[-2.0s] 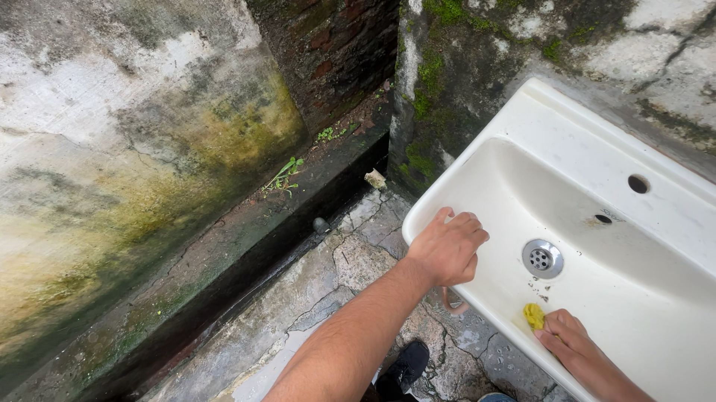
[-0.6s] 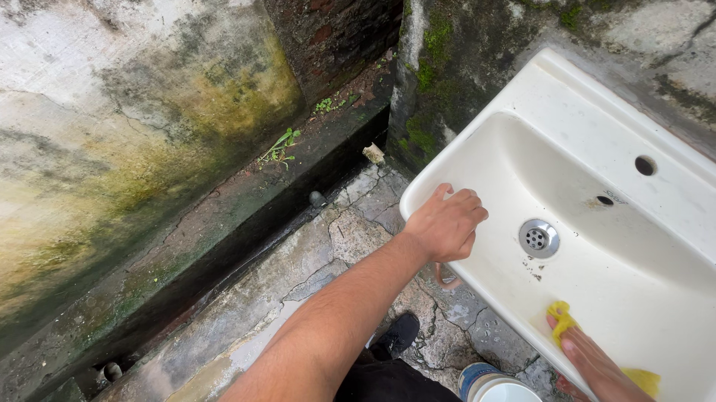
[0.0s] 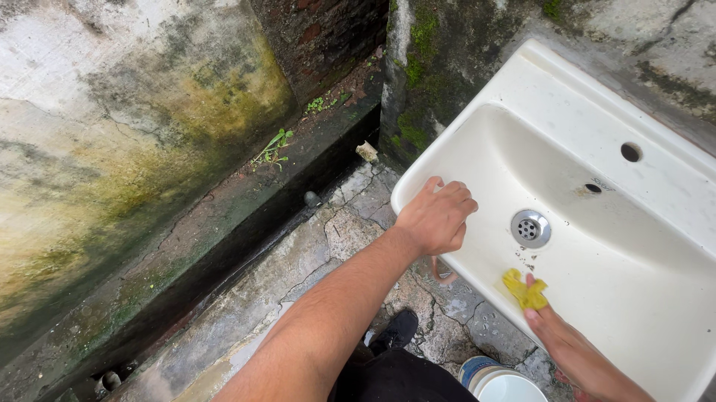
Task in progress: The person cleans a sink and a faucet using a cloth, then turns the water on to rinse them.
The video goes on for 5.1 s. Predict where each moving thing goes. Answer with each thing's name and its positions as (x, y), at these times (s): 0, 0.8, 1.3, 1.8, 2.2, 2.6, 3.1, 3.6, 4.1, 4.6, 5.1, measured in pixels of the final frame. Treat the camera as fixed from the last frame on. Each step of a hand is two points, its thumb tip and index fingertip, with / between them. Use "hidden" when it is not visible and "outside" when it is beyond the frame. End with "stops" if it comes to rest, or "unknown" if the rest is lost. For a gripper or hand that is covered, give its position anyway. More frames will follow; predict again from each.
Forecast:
yellow cloth: (526, 291) (643, 381) (647, 398) (643, 394) (648, 385) (638, 376) (595, 365) (567, 331) (601, 379) (607, 401) (593, 378)
left hand: (457, 224)/(467, 211) (464, 211)/(470, 206) (462, 216)/(471, 208) (456, 210)/(476, 206) (487, 223)/(509, 220) (555, 271)/(549, 261) (556, 312)/(534, 309) (558, 303)/(529, 301) (552, 312)/(530, 305) (545, 317)/(526, 305) (547, 318)/(530, 306)
right hand: (530, 312)/(534, 291) (568, 361)/(596, 342) (561, 361)/(588, 346) (568, 362)/(592, 345) (581, 359)/(598, 330) (580, 347)/(602, 328) (582, 347)/(592, 337) (595, 323)/(588, 310) (644, 366)/(629, 359) (653, 387)/(630, 376) outside

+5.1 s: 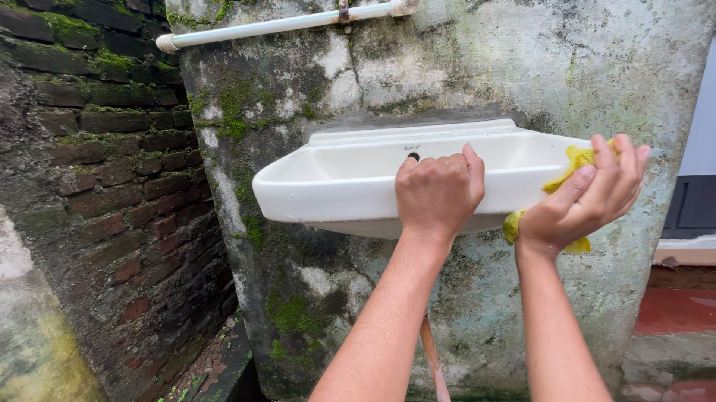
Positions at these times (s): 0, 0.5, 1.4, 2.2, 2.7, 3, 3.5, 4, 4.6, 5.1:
yellow cloth: (565, 190) (599, 184) (543, 223) (569, 223) (586, 202) (557, 222) (578, 198) (485, 209) (413, 219) (466, 211)
left hand: (467, 148)/(459, 178) (464, 149)/(457, 183) (465, 154)/(459, 187) (460, 152)/(453, 191) (462, 150)/(456, 190) (458, 148)/(452, 183) (461, 145)/(453, 184) (416, 157)/(402, 182) (323, 137)/(330, 140) (362, 129)/(374, 154)
right hand: (590, 166)/(596, 140) (655, 168)/(644, 139) (568, 151)/(627, 138) (580, 155)/(621, 140) (575, 154)/(569, 168) (488, 151)/(497, 179) (570, 145)/(574, 167) (454, 152)/(482, 189) (343, 186)/(349, 194) (441, 158)/(471, 197)

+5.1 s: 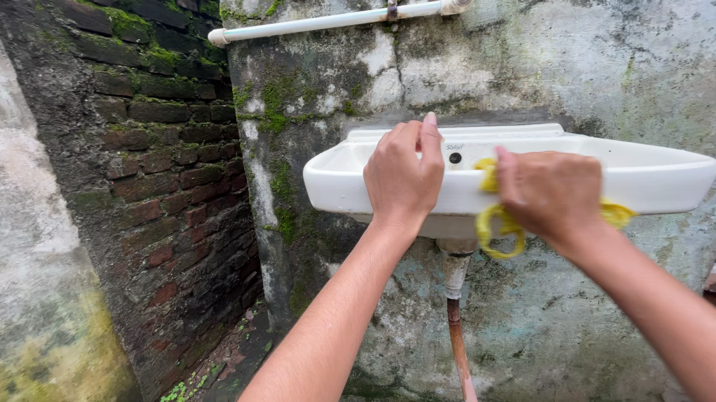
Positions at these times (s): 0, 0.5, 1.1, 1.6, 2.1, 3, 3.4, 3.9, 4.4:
yellow cloth: (526, 214) (547, 209) (619, 217) outside (618, 213) (692, 164) (650, 202) (623, 238) (567, 236)
left hand: (429, 122)/(435, 150) (455, 133)/(442, 161) (445, 138)/(434, 173) (448, 137)/(435, 173) (579, 147)/(543, 170) (564, 157)/(531, 189) (574, 155)/(539, 187) (584, 142)/(540, 130) (589, 164)/(555, 187)
right hand: (502, 158)/(532, 201) (540, 147)/(558, 189) (630, 153)/(639, 187) outside/(698, 158) (629, 144)/(625, 170) (675, 112)/(663, 157) (697, 122)/(690, 179) (548, 139)/(563, 178) (635, 117)/(618, 115)

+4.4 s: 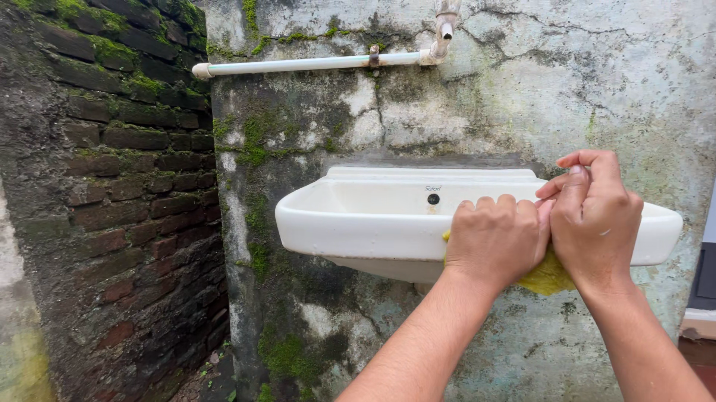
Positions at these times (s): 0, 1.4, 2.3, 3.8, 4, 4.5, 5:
yellow cloth: (535, 274) (375, 249) (336, 244) (510, 241) (500, 243) (463, 247) (555, 232)
left hand: (549, 206)/(521, 227) (364, 191)/(351, 226) (328, 189)/(321, 212) (513, 188)/(492, 229) (508, 185)/(488, 220) (444, 174)/(436, 187) (464, 185)/(437, 196)
right hand: (584, 165)/(570, 163) (565, 169)/(554, 167) (560, 162)/(548, 160) (568, 186)/(559, 179) (553, 192)/(542, 193) (486, 199)/(492, 209) (558, 196)/(562, 197)

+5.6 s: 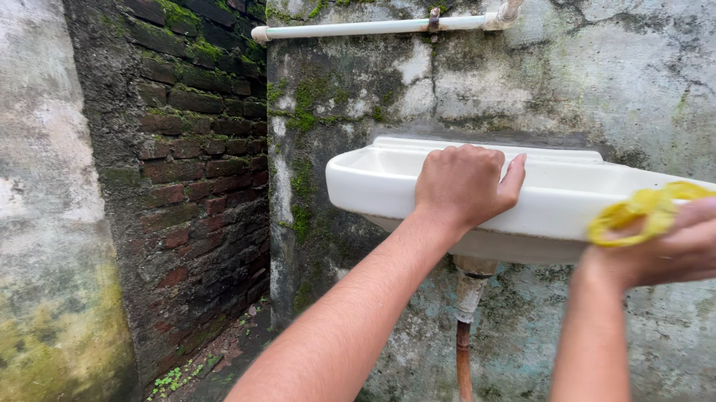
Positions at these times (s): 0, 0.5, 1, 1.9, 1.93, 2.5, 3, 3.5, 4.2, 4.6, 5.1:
yellow cloth: (643, 214) (689, 209) (686, 222) (666, 230) (654, 228) (646, 231) outside outside outside (657, 223) outside
left hand: (516, 158)/(487, 182) (518, 156)/(489, 188) (518, 153)/(491, 178) (505, 154)/(488, 185) (504, 155)/(488, 185) (499, 158)/(486, 186) (496, 157)/(482, 185) (496, 160)/(482, 193) (493, 159)/(480, 195) (639, 191)/(605, 201) (704, 266)/outside
right hand: (697, 194)/(675, 201) outside outside (707, 181)/(672, 212) (704, 183)/(669, 212) (688, 190)/(669, 214) outside outside outside (615, 205)/(691, 193) (677, 212)/outside

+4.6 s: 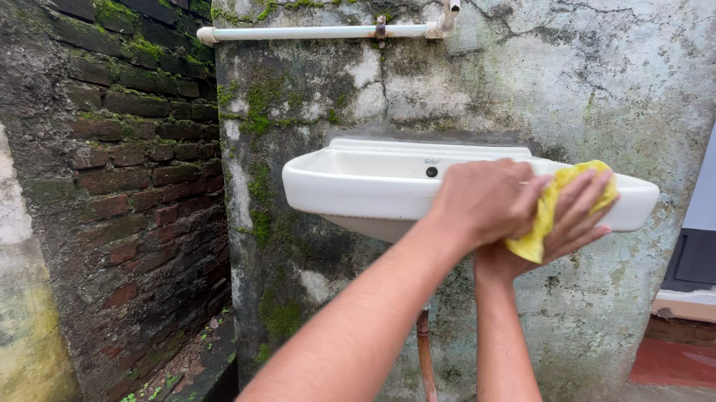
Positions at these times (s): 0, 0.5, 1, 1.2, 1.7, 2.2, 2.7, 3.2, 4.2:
yellow cloth: (556, 204) (620, 218) (624, 220) (640, 219) (547, 206) (587, 197) (542, 194) (544, 186) (501, 213)
left hand: (541, 179)/(519, 188) (586, 235)/(647, 213) (601, 230)/(651, 196) (627, 222)/(660, 180) (550, 189)/(530, 182) (520, 174)/(497, 201) (502, 170)/(485, 201) (514, 160)/(500, 184) (506, 139)/(497, 167)
right hand: (528, 191)/(578, 180) (572, 195)/(626, 192) (585, 203)/(627, 199) (565, 201)/(611, 188) (495, 186)/(521, 165) (580, 179)/(581, 198) (535, 175)/(545, 204) (542, 164)/(547, 191) (521, 149)/(522, 150)

